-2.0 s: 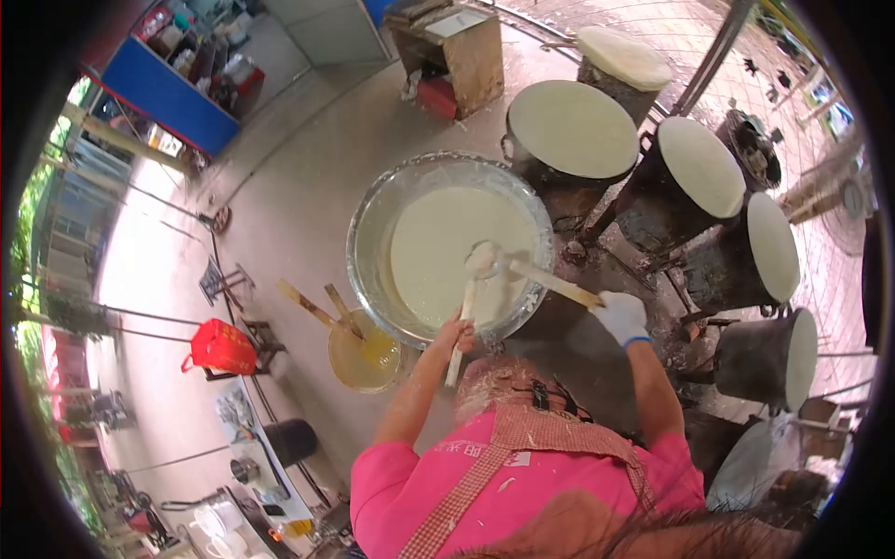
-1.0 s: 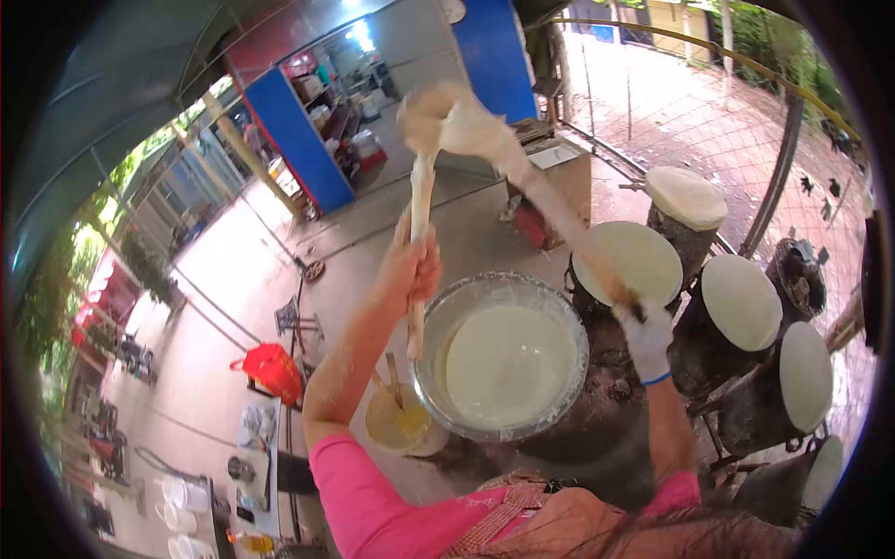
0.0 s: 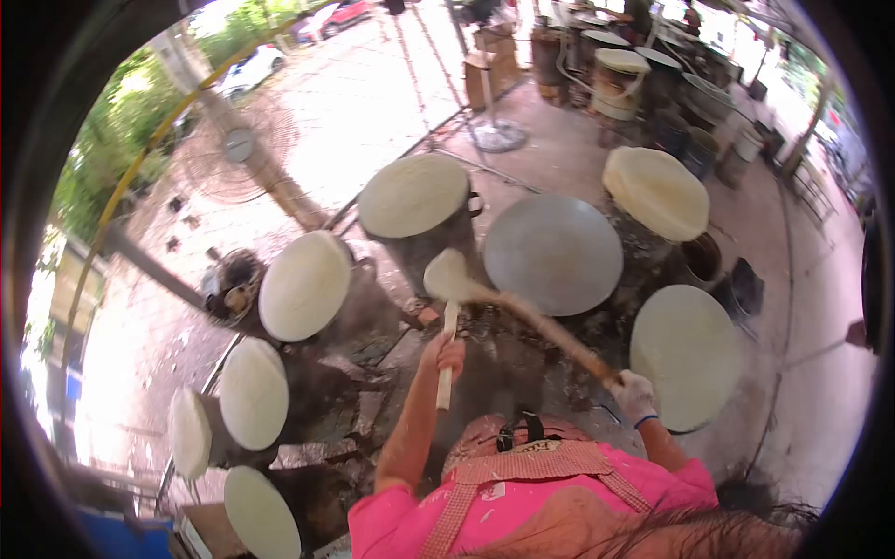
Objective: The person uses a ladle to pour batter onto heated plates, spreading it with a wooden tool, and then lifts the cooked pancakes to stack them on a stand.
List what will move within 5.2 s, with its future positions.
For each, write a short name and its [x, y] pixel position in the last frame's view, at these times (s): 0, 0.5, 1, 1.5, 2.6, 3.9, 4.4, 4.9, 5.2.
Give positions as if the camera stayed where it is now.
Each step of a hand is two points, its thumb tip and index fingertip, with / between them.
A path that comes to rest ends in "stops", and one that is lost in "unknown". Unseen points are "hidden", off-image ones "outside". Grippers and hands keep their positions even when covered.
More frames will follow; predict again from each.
metal ladle with batter-coated handle: [450, 319] [542, 232] [493, 232] [447, 283] [432, 329] [412, 370] [391, 371] [364, 353] [370, 357]
long flat wooden spreader: [545, 327] [604, 273] [572, 234] [607, 250] [581, 225] [547, 240] [599, 325] [550, 310] [569, 310]
left hand: [448, 333]/[443, 347] [538, 246]/[540, 222] [488, 251]/[487, 225] [438, 308]/[444, 283] [435, 358]/[427, 334] [420, 386]/[419, 384] [390, 383]/[393, 372] [349, 376]/[346, 386] [358, 381]/[351, 391]
right hand: [607, 386]/[616, 382] [607, 334]/[616, 328] [577, 280]/[584, 279] [585, 294]/[589, 292] [604, 262]/[601, 258] [605, 265]/[603, 263] [621, 388]/[621, 384] [533, 366]/[540, 365] [559, 358]/[565, 359]

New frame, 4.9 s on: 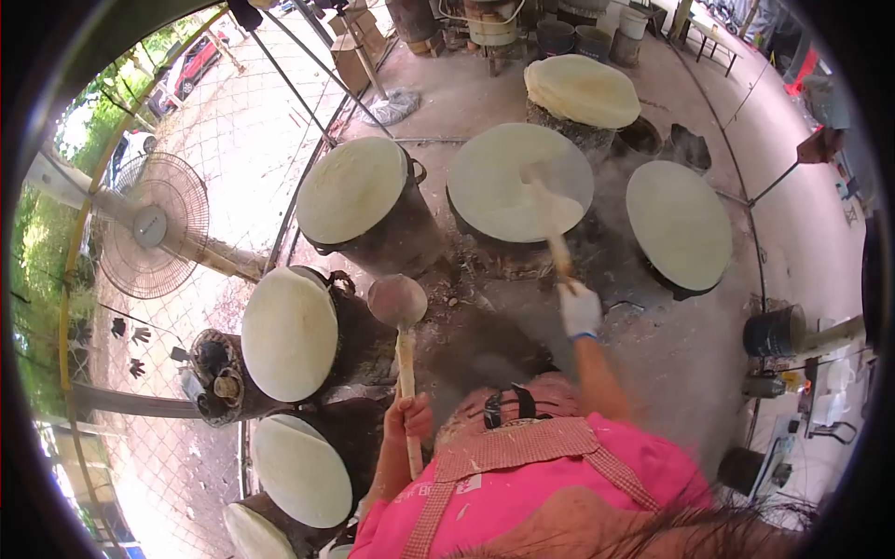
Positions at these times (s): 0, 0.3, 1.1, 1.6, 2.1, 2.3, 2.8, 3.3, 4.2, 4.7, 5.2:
metal ladle with batter-coated handle: [406, 363] [411, 365] [451, 339] [459, 326] [424, 335] [425, 326] [459, 231] [481, 245] [419, 455] [471, 507] [512, 492]
long flat wooden spreader: [552, 231] [569, 223] [569, 194] [579, 152] [545, 212] [590, 167] [568, 206] [541, 217] [356, 355] [361, 482] [365, 468]
left hand: [405, 396]/[406, 409] [413, 396]/[411, 411] [448, 355]/[440, 369] [459, 351]/[453, 363] [422, 346]/[415, 361] [423, 340]/[417, 354] [463, 238]/[457, 246] [495, 253]/[493, 255] [430, 451]/[430, 455] [481, 503]/[490, 508] [521, 489]/[532, 486]
right hand: [563, 290]/[568, 287] [582, 272]/[586, 270] [598, 233]/[600, 237] [590, 191]/[590, 191] [573, 252]/[572, 250] [601, 222]/[603, 223] [604, 235]/[608, 235] [578, 279]/[585, 275] [414, 338]/[415, 327] [326, 424]/[318, 432] [302, 454]/[299, 454]

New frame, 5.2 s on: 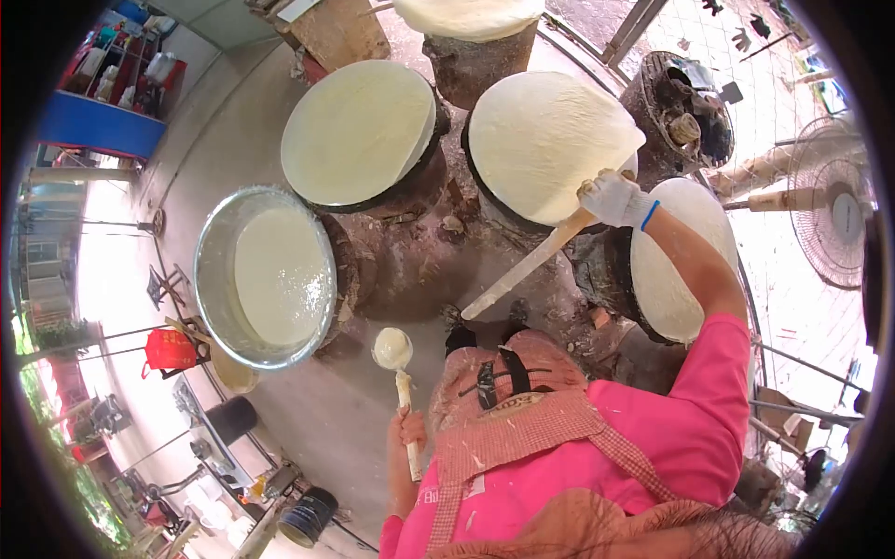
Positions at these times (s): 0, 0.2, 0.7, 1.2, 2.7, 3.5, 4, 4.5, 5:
metal ladle with batter-coated handle: [404, 394] [387, 383] [359, 339] [372, 321] [172, 361] [195, 342] [353, 290] [557, 149] [536, 100]
long flat wooden spreader: [529, 264] [507, 229] outside [464, 4] [226, 291] [254, 297] [438, 300] [654, 229] [601, 162]
large thin round pancake: [551, 145] [546, 135] outside [469, 2] stops
left hand: [403, 406]/[401, 422] [387, 394]/[384, 410] [364, 360]/[363, 376] [377, 342]/[381, 362] [178, 364]/[185, 381] [205, 357]/[209, 373] [348, 294]/[339, 312] [559, 168]/[549, 176] [530, 126]/[534, 92]
right hand: [592, 203]/[595, 199] [591, 173]/[589, 164] outside outside/[519, 2] [273, 300]/[277, 279] [318, 327]/[330, 315] [492, 362]/[505, 356] [646, 326]/[650, 320] [606, 226]/[612, 221]

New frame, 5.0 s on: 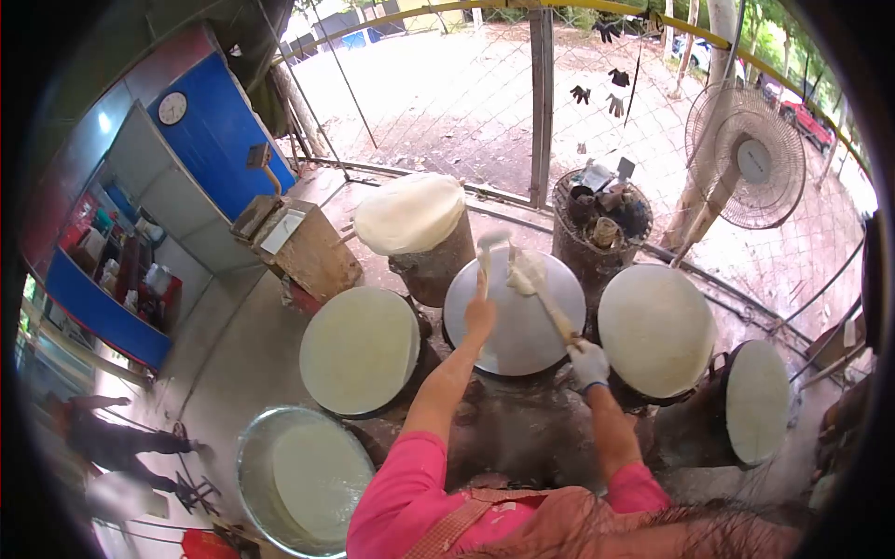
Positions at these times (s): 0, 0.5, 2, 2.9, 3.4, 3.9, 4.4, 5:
metal ladle with batter-coated handle: [482, 284] [432, 383] [437, 440] [432, 475] [408, 486] [389, 508] [423, 494] [453, 471]
long flat wooden spreader: [548, 305] [556, 300] [509, 278] [491, 315] [547, 378] [517, 380] [526, 384] [565, 330]
left hand: [486, 305]/[479, 278] [436, 405]/[428, 375] [459, 466]/[432, 446] [454, 495]/[425, 478] [419, 508]/[404, 485] [384, 530]/[384, 540] [417, 518]/[411, 531] [443, 491]/[437, 502]
right hand: [573, 349]/[578, 342] [560, 341]/[563, 335] [560, 289]/[558, 294] [558, 299]/[551, 301] [572, 432]/[576, 423] [531, 415]/[534, 411] [553, 411]/[557, 411] [578, 375]/[581, 375]

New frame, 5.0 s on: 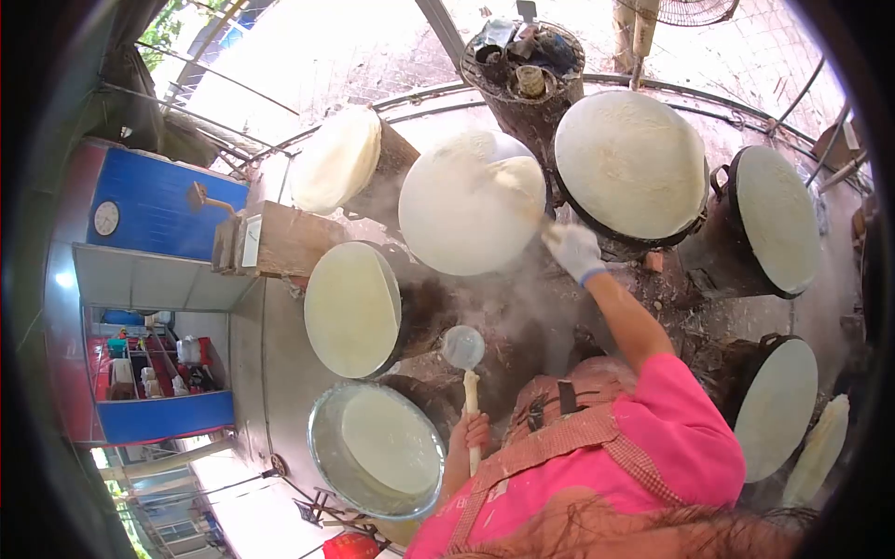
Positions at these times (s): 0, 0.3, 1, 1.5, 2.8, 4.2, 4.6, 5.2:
metal ladle with batter-coated handle: [471, 391] [480, 384] [445, 398] [426, 337] [539, 367] [470, 414] [439, 432] [415, 418]
long flat wooden spreader: [520, 203] [511, 153] [500, 228] [525, 195] [612, 184] [527, 15] [380, 75] [253, 102]
large thin round pancake: [631, 165] [631, 165] [631, 165] [631, 165] [631, 165] [596, 136] [552, 133] [362, 105]
left hand: [470, 414]/[468, 428] [482, 406]/[479, 422] [446, 412]/[442, 427] [430, 348]/[426, 361] [536, 379]/[532, 394] [475, 425]/[470, 440] [448, 440]/[445, 450] [424, 423]/[426, 437]
right hand: [555, 246]/[560, 243] [547, 196]/[554, 193] [544, 255]/[543, 250] [561, 221]/[569, 219] [662, 261]/[672, 257] [640, 98]/[652, 97] [498, 45]/[509, 31] [303, 61]/[307, 55]

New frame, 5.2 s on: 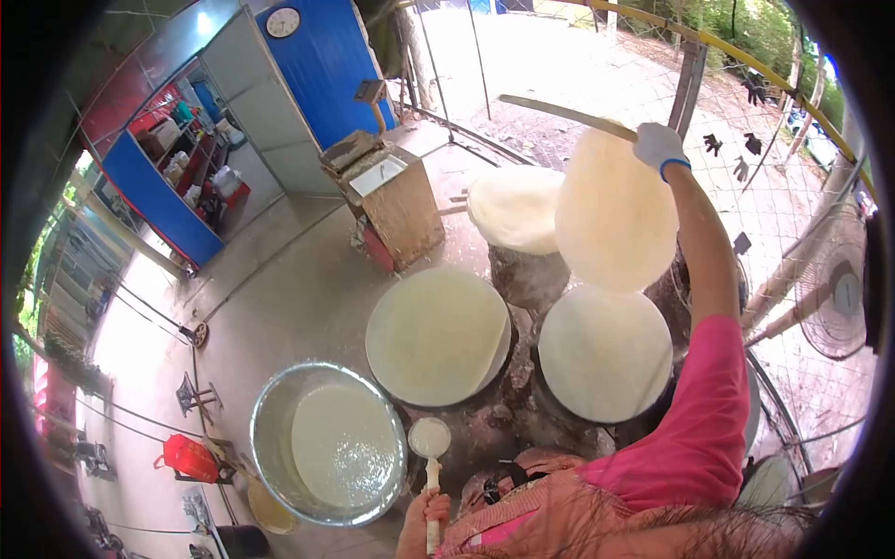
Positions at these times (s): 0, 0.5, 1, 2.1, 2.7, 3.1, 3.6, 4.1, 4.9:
metal ladle with batter-coated handle: [432, 479] [442, 464] [399, 494] [227, 505] [272, 481] [511, 504] [732, 422] [738, 382] [629, 425]
long flat wooden spreader: [571, 113] [484, 247] [441, 288] [304, 456] [370, 482] [561, 531] [747, 491] [739, 449] [739, 452]
large thin round pancake: [615, 208] [526, 204] stops
left hand: [436, 489]/[428, 502] [442, 419]/[439, 431] [398, 502]/[408, 508] [228, 509]/[234, 511] [279, 494]/[274, 512] [504, 497]/[498, 508] [726, 437]/[724, 426] [727, 403]/[739, 377] [613, 446]/[625, 417]
right hand: [641, 144]/[644, 141] [532, 233]/[533, 229] [505, 298]/[508, 293] [362, 482]/[364, 464] [436, 526]/[445, 514] outside [718, 544]/[725, 537] [722, 486]/[723, 483] [721, 473]/[719, 471]

